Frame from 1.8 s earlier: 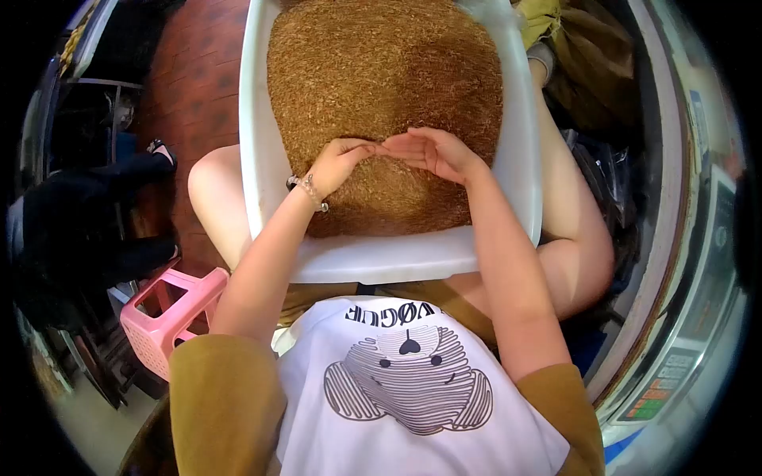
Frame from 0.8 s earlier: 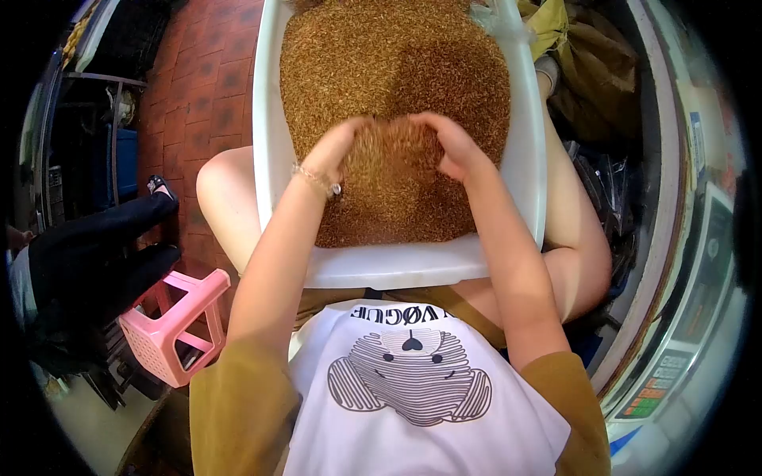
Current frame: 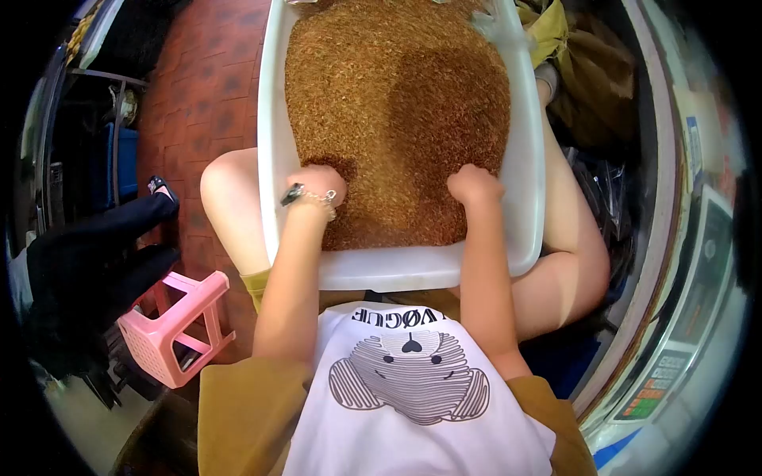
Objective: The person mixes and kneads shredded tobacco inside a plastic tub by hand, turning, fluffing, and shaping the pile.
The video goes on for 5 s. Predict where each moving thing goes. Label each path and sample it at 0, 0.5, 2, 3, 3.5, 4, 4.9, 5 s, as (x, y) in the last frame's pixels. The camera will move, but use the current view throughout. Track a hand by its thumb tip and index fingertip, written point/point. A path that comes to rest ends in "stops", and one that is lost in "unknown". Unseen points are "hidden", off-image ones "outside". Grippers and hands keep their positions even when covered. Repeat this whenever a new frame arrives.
pile of shredded brown tobacco: (396, 121) (396, 119) (393, 112) (396, 124) (395, 113) (393, 93) (396, 115) (394, 116)
left hand: (332, 182)/(323, 182) (333, 204)/(334, 204) (300, 76)/(319, 64) (358, 209)/(344, 209) (364, 170)/(389, 173) (356, 65)/(375, 40) (395, 54)/(378, 15) (388, 58)/(380, 20)
right hand: (457, 178)/(464, 182) (434, 190)/(439, 193) (441, 60)/(449, 51) (433, 206)/(436, 206) (409, 175)/(394, 178) (432, 60)/(402, 47) (405, 56)/(408, 22) (395, 59)/(393, 27)

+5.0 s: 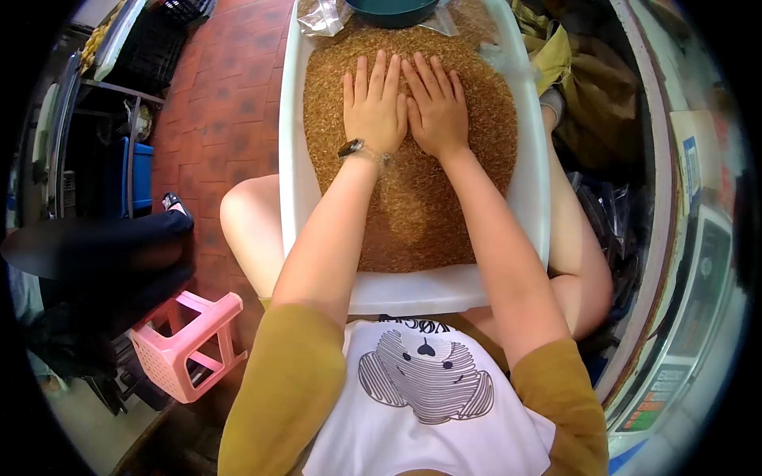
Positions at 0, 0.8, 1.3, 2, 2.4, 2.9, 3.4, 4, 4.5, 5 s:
pile of shredded brown tobacco: (410, 152) (411, 149) (411, 167) (409, 149) (411, 145) (408, 134) (409, 144) (410, 155) (412, 159) (409, 164)
left hand: (403, 95)/(395, 58) (351, 185)/(331, 178) (356, 224)/(349, 226) (389, 218)/(399, 222) (373, 194)/(400, 190) (364, 87)/(389, 67) (362, 194)/(352, 190) (406, 242)/(403, 238) (399, 213)/(398, 200) (398, 219)/(381, 219)
right hand: (410, 97)/(408, 65) (485, 189)/(490, 189) (466, 226)/(471, 225) (432, 216)/(422, 217) (413, 197)/(397, 201) (441, 92)/(422, 80) (477, 180)/(471, 180) (434, 232)/(422, 230) (437, 204)/(428, 194) (422, 222)/(419, 198)

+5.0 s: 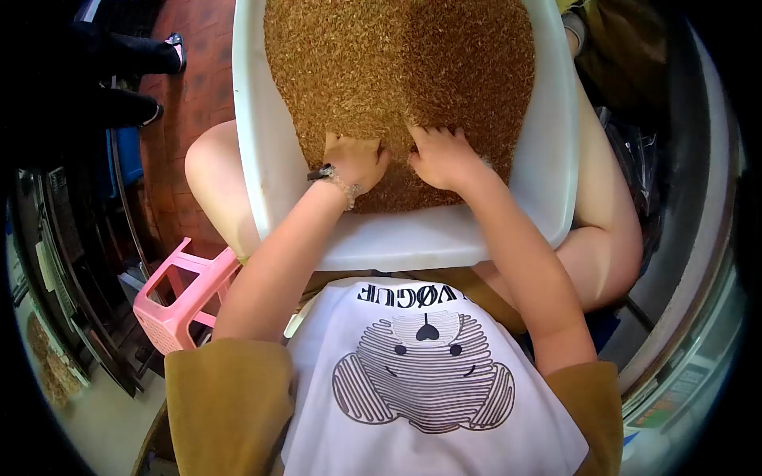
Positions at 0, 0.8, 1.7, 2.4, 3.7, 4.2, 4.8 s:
pile of shredded brown tobacco: (399, 86) (399, 80) (403, 72) (397, 58) (398, 64) (396, 55) (387, 46)
left hand: (389, 152)/(370, 153) (382, 136)/(379, 136) (385, 159)/(381, 157) (346, 80)/(375, 63) (325, 140)/(314, 150) (352, 115)/(380, 101) (265, 3)/outside
right hand: (418, 154)/(415, 126) (423, 129)/(422, 131) (422, 165)/(424, 175) (423, 65)/(400, 54) (488, 131)/(480, 133) (438, 105)/(414, 103) outside

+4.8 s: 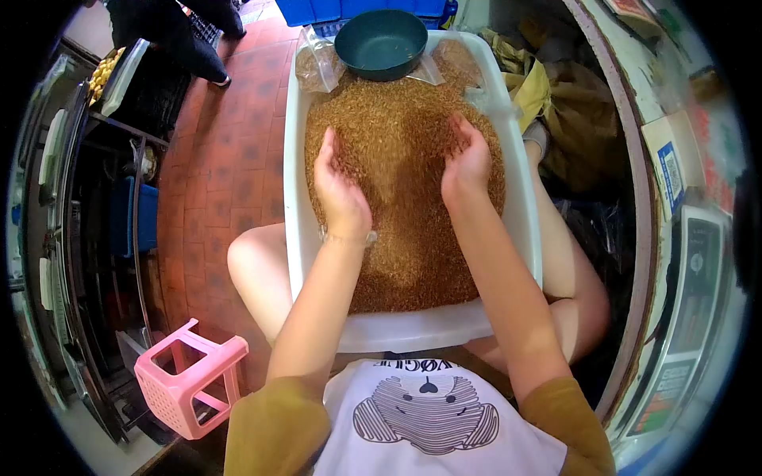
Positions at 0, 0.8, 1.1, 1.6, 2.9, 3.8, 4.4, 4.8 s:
pile of shredded brown tobacco: (402, 188) (405, 188) (404, 193) (405, 192) (404, 199) (405, 200) (407, 217) (405, 221)
left hand: (327, 149)/(333, 130) (363, 246)/(345, 253) (363, 244)/(345, 251) (348, 245)/(349, 245) (349, 176)/(353, 167) (348, 253)/(342, 244) (352, 254)/(345, 247) (356, 272)/(348, 272)
right hand: (466, 127)/(457, 116) (474, 237)/(481, 242) (457, 250)/(461, 251) (429, 244)/(429, 245) (450, 151)/(435, 148) (478, 240)/(481, 238) (481, 244)/(481, 242) (474, 249)/(474, 246)

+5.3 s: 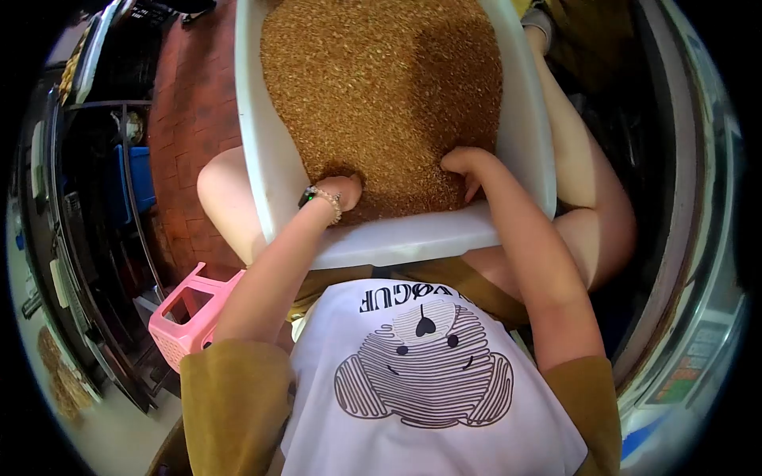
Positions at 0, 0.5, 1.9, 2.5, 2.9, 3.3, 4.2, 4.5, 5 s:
pile of shredded brown tobacco: (383, 98) (381, 86) (369, 83) (374, 73) (381, 77) (377, 76) (384, 81) stops
left hand: (353, 182)/(346, 177) (366, 162)/(382, 168) (271, 117)/(288, 102) (378, 202)/(372, 215) (381, 206)/(383, 211) (388, 189)/(383, 172) (379, 175)/(361, 180) (371, 157)/(360, 163) (384, 183)/(378, 185)
right hand: (446, 167)/(450, 167) (416, 170)/(412, 178) (470, 71)/(454, 70) (402, 187)/(416, 198) (407, 197)/(412, 194) (406, 177)/(407, 167) (396, 166)/(407, 165) (393, 151)/(406, 147) (390, 183)/(403, 178)

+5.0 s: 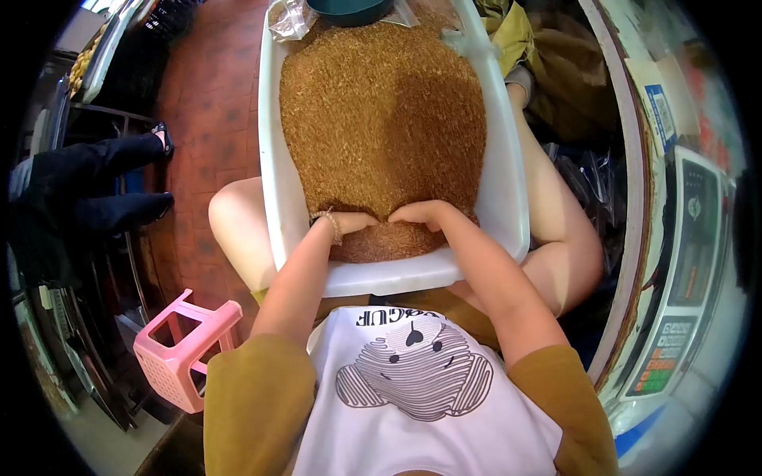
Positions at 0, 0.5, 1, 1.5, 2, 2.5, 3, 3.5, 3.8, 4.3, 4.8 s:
left hand: (382, 224)/(374, 226) (326, 137)/(348, 127) (322, 138)/(313, 129) (338, 225)/(333, 224) (354, 237)/(350, 233) (377, 203)/(390, 204) (329, 121)/(354, 111) (327, 154)/(322, 152) (338, 204)/(330, 205) (341, 222)/(338, 218) (365, 198)/(369, 205)
right hand: (387, 224)/(396, 220) (412, 123)/(392, 119) (427, 120)/(425, 117) (450, 201)/(454, 200) (418, 218)/(423, 220) (400, 197)/(388, 200) (393, 112)/(383, 112) (457, 143)/(454, 148) (456, 175)/(462, 177) (431, 208)/(439, 216) (398, 200)/(388, 204)

